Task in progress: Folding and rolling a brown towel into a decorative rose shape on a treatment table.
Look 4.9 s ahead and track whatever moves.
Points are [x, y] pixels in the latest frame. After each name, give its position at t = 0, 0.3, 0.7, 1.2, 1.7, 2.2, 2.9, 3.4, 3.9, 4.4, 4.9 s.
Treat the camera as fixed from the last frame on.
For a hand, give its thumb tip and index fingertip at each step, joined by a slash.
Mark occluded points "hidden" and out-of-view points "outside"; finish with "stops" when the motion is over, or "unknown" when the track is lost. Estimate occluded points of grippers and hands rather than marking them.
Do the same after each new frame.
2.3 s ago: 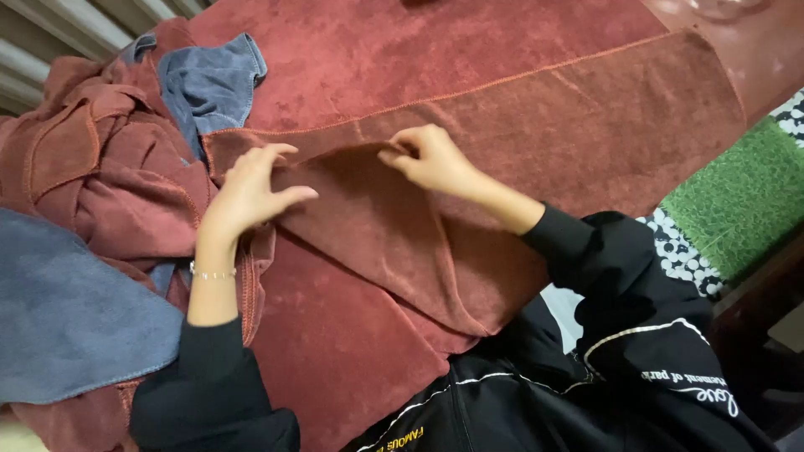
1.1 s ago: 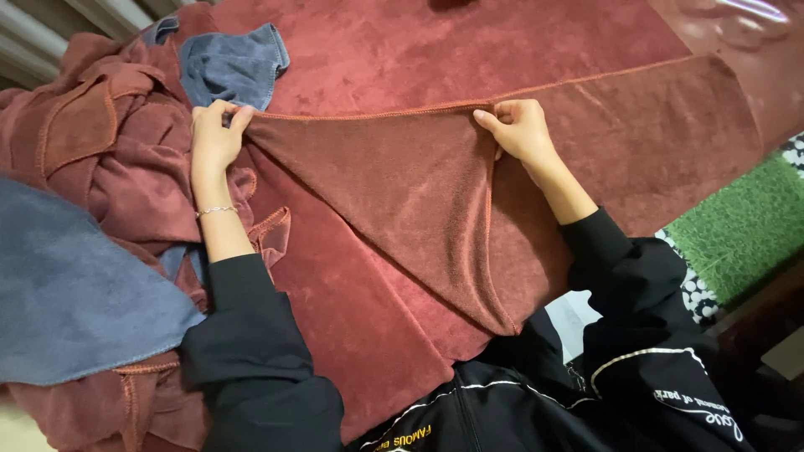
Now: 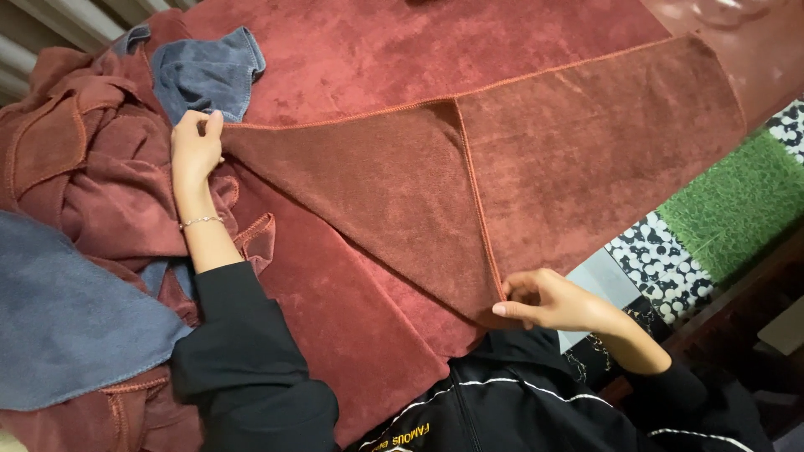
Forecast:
left hand: [217, 114]/[216, 125] [212, 114]/[210, 122] [212, 117]/[207, 122] [210, 118]/[214, 116] [208, 118]/[213, 114] [196, 123]/[211, 118] [196, 128]/[206, 125] [196, 136]/[208, 126] [198, 136]/[210, 125] [201, 145]/[213, 122] [197, 139]/[213, 127]
right hand: [496, 313]/[503, 312] [499, 321]/[523, 326] [501, 324]/[530, 328] [505, 326]/[516, 328] [505, 327]/[534, 325] [515, 326]/[526, 332] [459, 197]/[474, 184] [427, 167]/[432, 124] [449, 121]/[446, 101] [448, 100]/[455, 103] [451, 99]/[458, 106]

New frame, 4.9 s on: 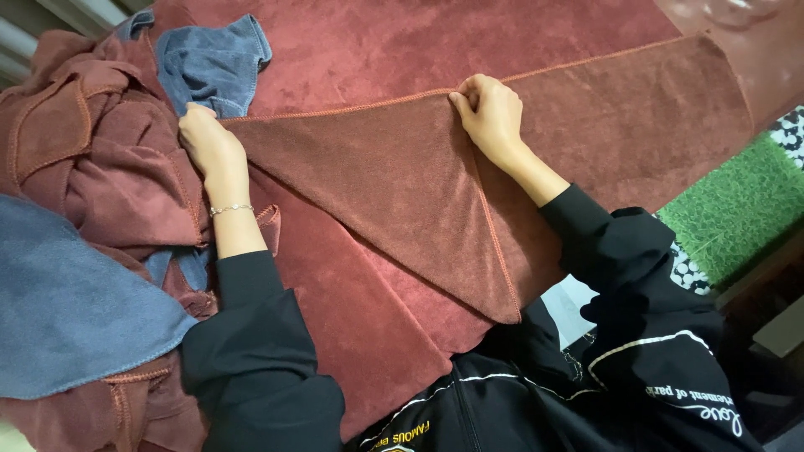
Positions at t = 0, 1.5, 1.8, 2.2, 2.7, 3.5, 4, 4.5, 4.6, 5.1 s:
left hand: [197, 130]/[212, 118] [304, 118]/[269, 83] [293, 112]/[220, 97] [292, 114]/[217, 95] [295, 117]/[216, 92] [289, 114]/[208, 95] [285, 108]/[205, 95] [288, 114]/[211, 96] stops
right hand: [456, 95]/[463, 102] [441, 110]/[459, 102] stops

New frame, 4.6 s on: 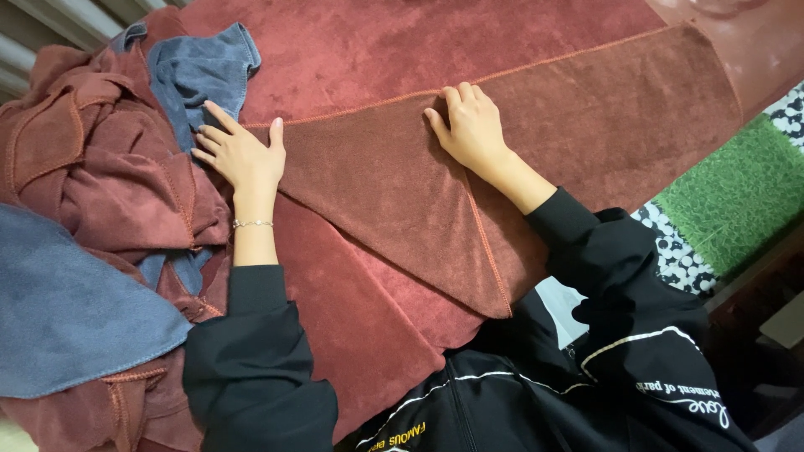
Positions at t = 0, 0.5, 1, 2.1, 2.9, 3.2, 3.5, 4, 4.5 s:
left hand: [277, 120]/[204, 105] [277, 118]/[205, 105] [277, 119]/[206, 106] [276, 120]/[203, 107] [434, 155]/[426, 116] [432, 155]/[425, 115] [432, 157]/[429, 122] [507, 322]/[504, 289] [482, 301]/[499, 286]
right hand: [428, 111]/[446, 100] [428, 110]/[445, 101] [428, 111]/[446, 101] [427, 112]/[445, 100] [435, 113]/[442, 99] [435, 150]/[439, 117] [463, 220]/[457, 185] [679, 208]/[663, 213] [647, 203]/[629, 206]

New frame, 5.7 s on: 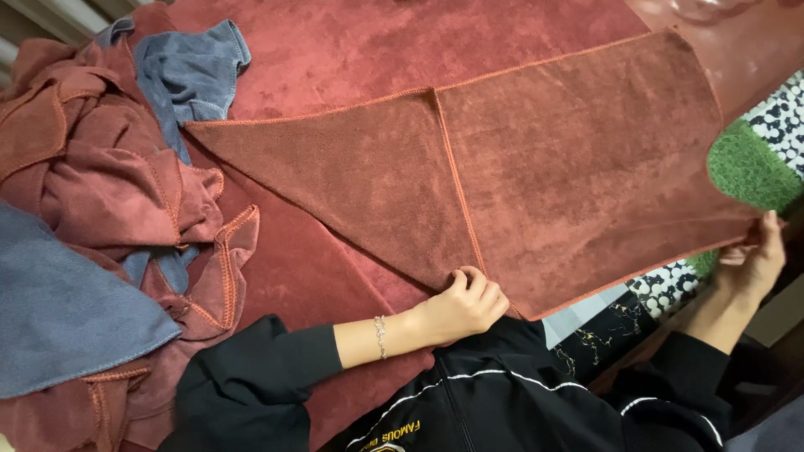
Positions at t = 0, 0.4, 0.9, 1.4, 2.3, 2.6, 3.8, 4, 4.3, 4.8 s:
brown towel: [477, 182] [476, 174] [473, 157] [471, 144] stops
left hand: [488, 291]/[485, 294] [512, 286]/[480, 286] [452, 142]/[446, 151] [417, 107]/[414, 116] [417, 102]/[396, 98] [411, 122]/[384, 122] [364, 224]/[346, 236] [383, 200]/[354, 212] [397, 170]/[371, 188] [392, 169]/[371, 183]
right hand: [766, 210]/[762, 217] [794, 176]/[788, 160] [749, 38]/[739, 54] [689, 34]/[694, 34] [679, 24]/[702, 29] [706, 30]/[715, 49] [726, 98]/[737, 103] [729, 70]/[727, 77] [696, 33]/[699, 38] [689, 31]/[697, 40]

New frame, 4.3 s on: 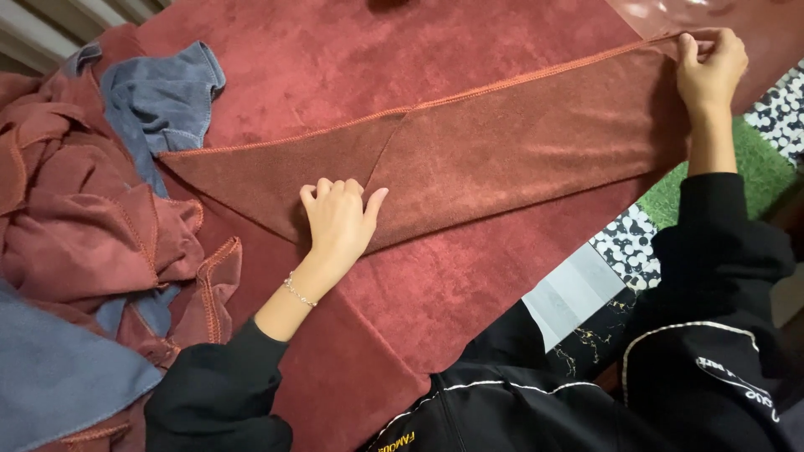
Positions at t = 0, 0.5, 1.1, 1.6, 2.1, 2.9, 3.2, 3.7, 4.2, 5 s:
left hand: [383, 189]/[357, 208] [378, 188]/[357, 202] [378, 186]/[358, 200] [379, 185]/[357, 200] [378, 186]/[356, 200] [373, 213]/[330, 229] [372, 221]/[345, 226] [373, 215]/[330, 229] [371, 216]/[333, 231] [446, 147]/[429, 103]
right hand: [687, 32]/[690, 37] [680, 29]/[688, 38] [417, 104]/[421, 87] [405, 118]/[400, 105] [408, 116]/[416, 113] [407, 101]/[417, 99] [402, 153]/[419, 115] [534, 91]/[547, 60] [585, 59]/[595, 29] [693, 37]/[699, 48]

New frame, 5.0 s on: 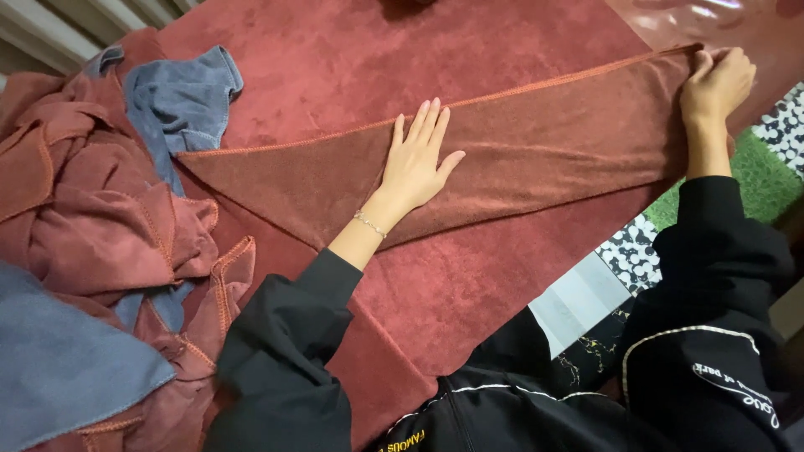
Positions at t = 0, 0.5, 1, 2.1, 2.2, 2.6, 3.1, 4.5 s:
left hand: [462, 152]/[446, 109] [466, 160]/[461, 115] [469, 159]/[462, 113] [470, 158]/[463, 113] [470, 158]/[462, 113] [470, 158]/[462, 113] [468, 158]/[462, 113] [472, 166]/[463, 112]
right hand: [705, 48]/[712, 59] [698, 42]/[717, 47] [613, 94]/[638, 74] [596, 112]/[628, 88] stops

